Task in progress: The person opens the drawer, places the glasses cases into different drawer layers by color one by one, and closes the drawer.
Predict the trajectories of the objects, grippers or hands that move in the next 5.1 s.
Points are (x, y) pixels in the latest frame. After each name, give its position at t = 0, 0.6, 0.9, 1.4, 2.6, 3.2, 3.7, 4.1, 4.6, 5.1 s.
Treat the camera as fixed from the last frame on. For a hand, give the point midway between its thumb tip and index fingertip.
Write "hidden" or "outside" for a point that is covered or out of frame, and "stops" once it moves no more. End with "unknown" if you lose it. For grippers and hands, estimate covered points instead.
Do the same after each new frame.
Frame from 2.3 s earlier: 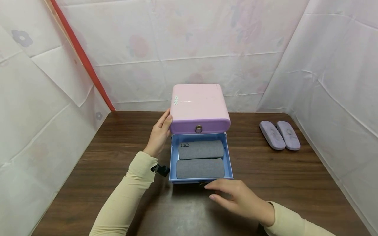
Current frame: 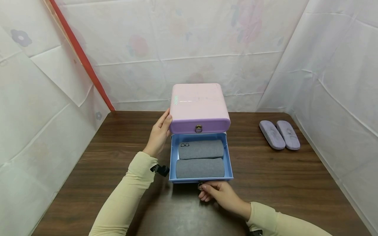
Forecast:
light blue drawer: (201, 159) (201, 159) (201, 158) (201, 154) (199, 140) stops
right hand: (195, 189) (195, 189) (195, 187) (195, 174) (193, 145) (192, 145) (192, 145) (191, 149) (191, 150) (194, 156)

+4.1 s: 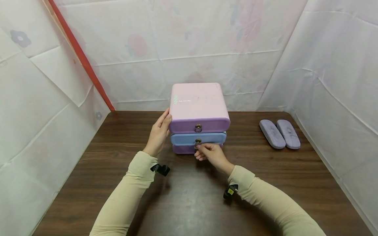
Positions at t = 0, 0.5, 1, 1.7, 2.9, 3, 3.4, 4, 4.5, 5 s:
right hand: (191, 148) (191, 150) (194, 155) (193, 155) stops

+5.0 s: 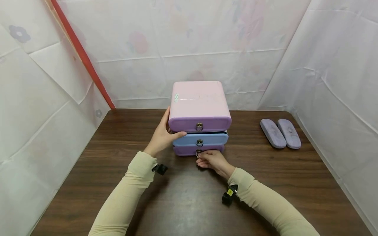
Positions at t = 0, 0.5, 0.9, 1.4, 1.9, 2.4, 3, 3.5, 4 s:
purple drawer: (199, 151) (199, 150) (199, 150) (198, 151) (199, 153) (199, 156) (199, 160) (199, 163) (200, 165)
left hand: (172, 118) (172, 121) (172, 119) (172, 120) (171, 116) (167, 111) stops
right hand: (193, 157) (193, 156) (193, 156) (192, 160) (192, 163) (192, 169) (193, 180) (193, 188) (193, 194)

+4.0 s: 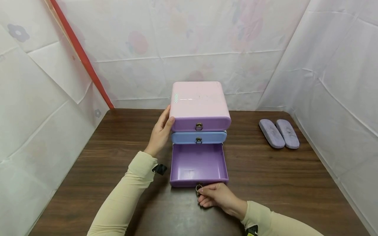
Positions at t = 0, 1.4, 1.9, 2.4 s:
right hand: (192, 194) (193, 199) (199, 187) (231, 138)

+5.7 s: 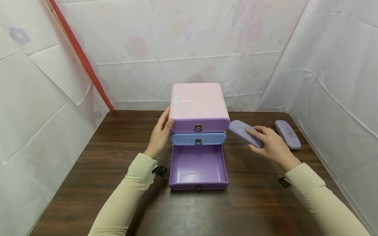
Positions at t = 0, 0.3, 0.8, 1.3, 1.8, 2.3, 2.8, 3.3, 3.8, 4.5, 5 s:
lavender glasses case: (246, 134) (246, 141) (245, 148) (233, 154) (209, 157) (198, 159) (199, 157) (198, 155) stops
right hand: (244, 138) (244, 145) (242, 152) (230, 158) (207, 162) (194, 164) (193, 160) (192, 157) (193, 154) (195, 156) (216, 137)

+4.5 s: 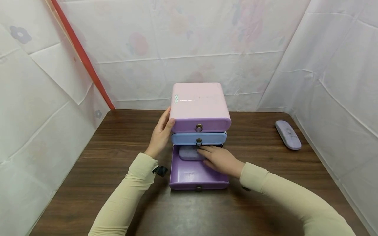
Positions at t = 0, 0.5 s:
right hand: (195, 156) (217, 137)

